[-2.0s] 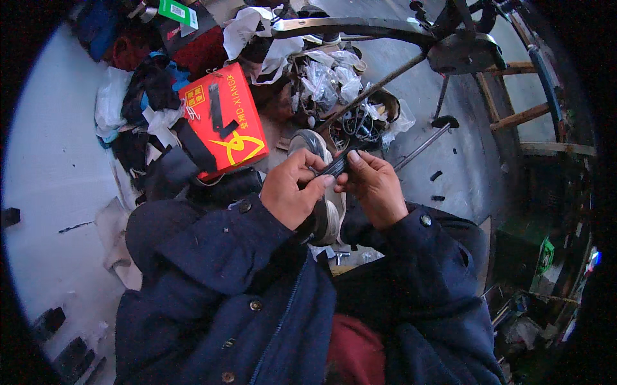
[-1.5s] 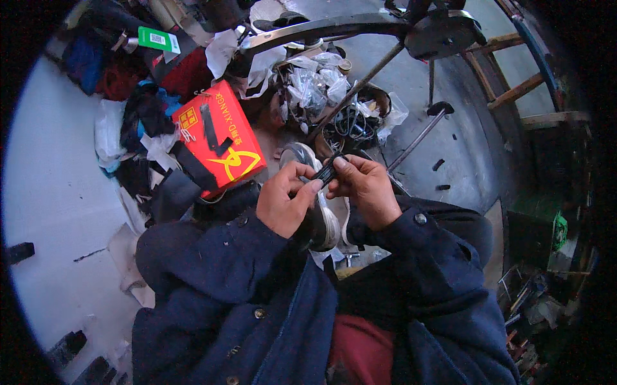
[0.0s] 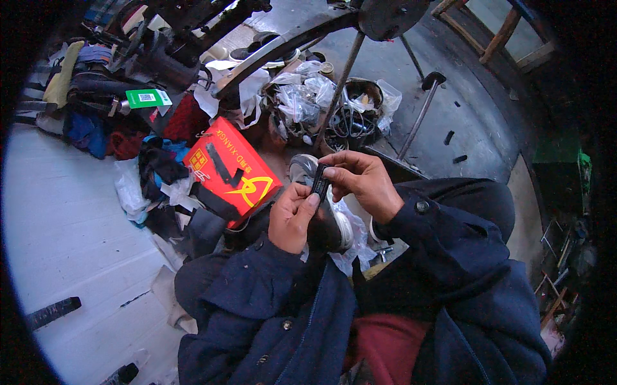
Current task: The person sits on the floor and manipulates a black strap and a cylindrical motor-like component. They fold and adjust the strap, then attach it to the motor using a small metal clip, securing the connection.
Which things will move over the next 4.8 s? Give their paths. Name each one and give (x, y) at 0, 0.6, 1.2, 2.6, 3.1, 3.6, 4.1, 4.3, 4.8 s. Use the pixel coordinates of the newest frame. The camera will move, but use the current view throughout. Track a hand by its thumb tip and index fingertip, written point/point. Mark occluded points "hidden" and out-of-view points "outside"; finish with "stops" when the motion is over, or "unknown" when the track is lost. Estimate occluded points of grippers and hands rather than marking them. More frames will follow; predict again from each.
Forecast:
left hand: (315, 195)/(316, 196) (314, 196)/(316, 197) (312, 195)/(315, 195) (314, 198)/(317, 193) (322, 197)/(317, 190) (318, 188)/(316, 187) (314, 184)/(315, 185) (317, 180)/(317, 180) (316, 182)/(315, 178)

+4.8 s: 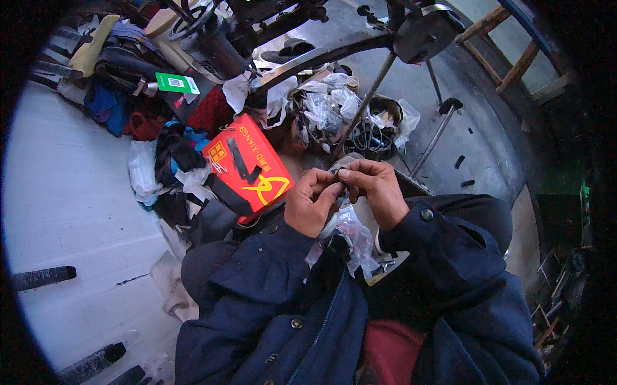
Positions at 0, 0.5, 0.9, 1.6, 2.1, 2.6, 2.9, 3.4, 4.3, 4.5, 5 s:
black strap: (336, 176) (331, 176) (330, 175) (326, 177) (321, 178) (318, 182) (320, 181) (307, 178) (262, 109) (261, 98) (266, 92)
gray sneaker with white sole: (339, 202) (346, 206) (328, 217) (332, 218) (330, 216) (317, 219) (324, 217) (312, 222) (277, 160) (275, 154) (265, 140)
left hand: (337, 185)/(336, 181) (332, 181)/(326, 172) (332, 182)/(328, 167) (322, 182)/(322, 180) (316, 182)/(317, 179) (319, 187)/(317, 187) (319, 186)/(320, 186) (302, 181)/(304, 181) (255, 108)/(259, 111) (256, 97)/(261, 101) (261, 93)/(265, 97)
right hand: (344, 172)/(341, 176) (338, 171)/(335, 175) (337, 171)/(334, 175) (335, 170)/(328, 177) (333, 172)/(326, 173) (325, 173)/(322, 174) (325, 172)/(323, 174) (327, 156)/(315, 164) (322, 95)/(322, 77) (317, 63)/(316, 46) (352, 45)/(350, 42)

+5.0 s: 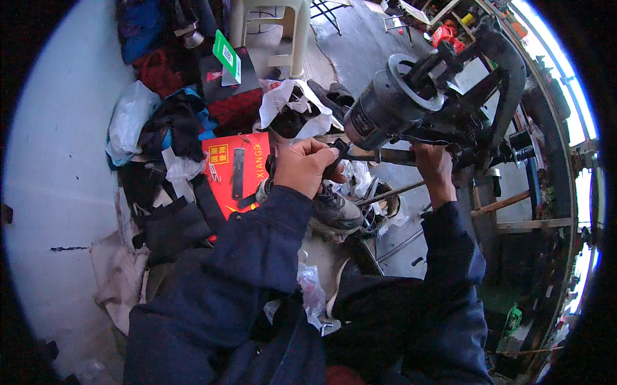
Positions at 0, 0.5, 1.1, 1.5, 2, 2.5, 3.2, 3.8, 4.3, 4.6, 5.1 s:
sewing machine hand crank wheel: (476, 166) (476, 166) (476, 166) (476, 166) (470, 178) stops
left hand: (334, 149)/(335, 154) (332, 149)/(331, 155) (331, 152)/(329, 156) (334, 151)/(332, 155) (331, 150)/(330, 153) (336, 149)/(337, 153) (342, 151)/(341, 154) (336, 151)/(337, 153) (342, 149)/(342, 153) (347, 148)/(345, 150) (342, 153)/(342, 153)
right hand: (412, 146)/(411, 141) (421, 133)/(419, 128) (434, 140)/(426, 135) (499, 185)/(502, 180) (483, 189)/(486, 189) (428, 197)/(426, 180) (467, 188)/(471, 185) (467, 190)/(473, 188) (448, 192)/(452, 193) (464, 193)/(468, 191) (457, 182)/(454, 190)

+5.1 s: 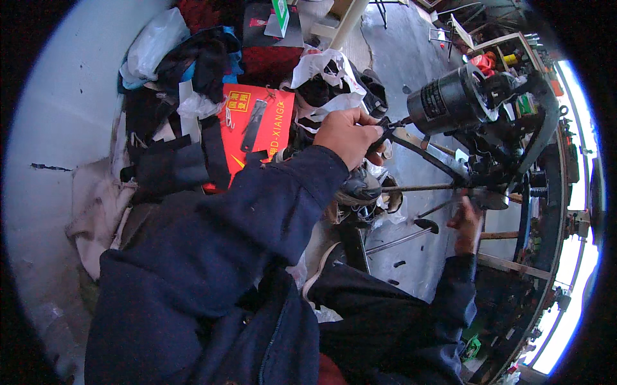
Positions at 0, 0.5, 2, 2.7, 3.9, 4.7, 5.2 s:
gray sneaker with white sole: (355, 185) (354, 185) hidden (319, 139) stops
left hand: (380, 131)/(379, 132) (381, 132)/(380, 134) (398, 111)/(394, 105) (382, 158)/(379, 156) (339, 49)/(352, 62) (403, 152)/(400, 154) (413, 156)/(413, 152)
right hand: (465, 198)/(460, 204) (487, 205)/(480, 203) (427, 169)/(419, 168) (411, 146)/(398, 149) (416, 159)/(413, 162) (415, 157)/(407, 155) (425, 154)/(409, 162)

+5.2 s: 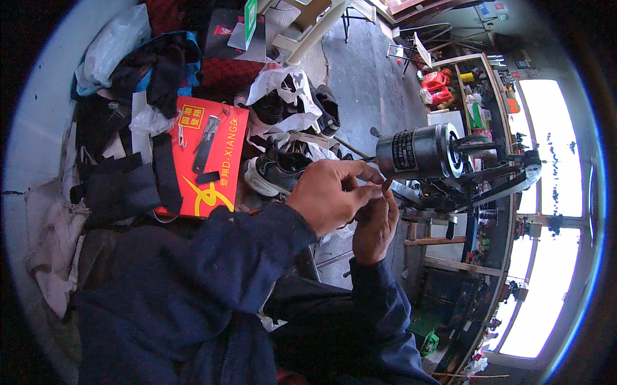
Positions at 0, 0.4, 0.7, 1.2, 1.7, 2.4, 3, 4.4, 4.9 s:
gray sneaker with white sole: (280, 170) (280, 170) (281, 152) (282, 145) (284, 145) (296, 143) (296, 143) (278, 148) (279, 150)
left hand: (372, 192)/(372, 186) (358, 185)/(358, 179) (350, 170)/(346, 167) (347, 159)/(345, 157) (346, 161)/(346, 156) (347, 177)/(347, 172) (354, 186)/(356, 179) (343, 165)/(345, 155) (348, 165)/(347, 155)
right hand: (383, 188)/(366, 194) (386, 190)/(369, 201) (375, 184)/(369, 180) (387, 185)/(385, 183) (378, 191)/(372, 193) (361, 184)/(353, 182) (369, 187)/(356, 189) (390, 203)/(401, 190) (386, 203)/(399, 189)

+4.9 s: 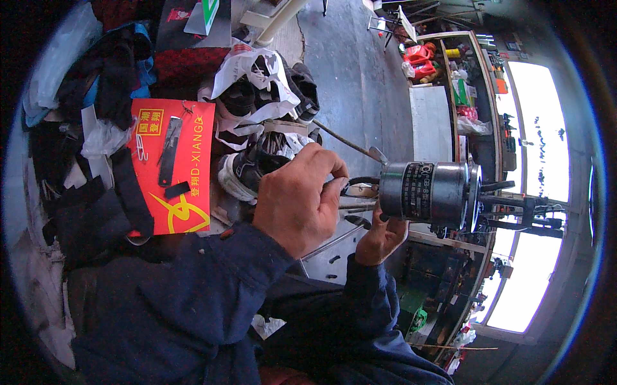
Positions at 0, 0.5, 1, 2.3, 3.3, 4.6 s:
gray sneaker with white sole: (253, 169) (253, 174) (247, 184) (251, 183) (250, 185) (246, 180)
right hand: (378, 209)/(391, 194) (382, 208)/(391, 193) (380, 208)/(387, 194) (384, 203)/(389, 193) (384, 202)/(390, 192) (358, 201)/(374, 184)

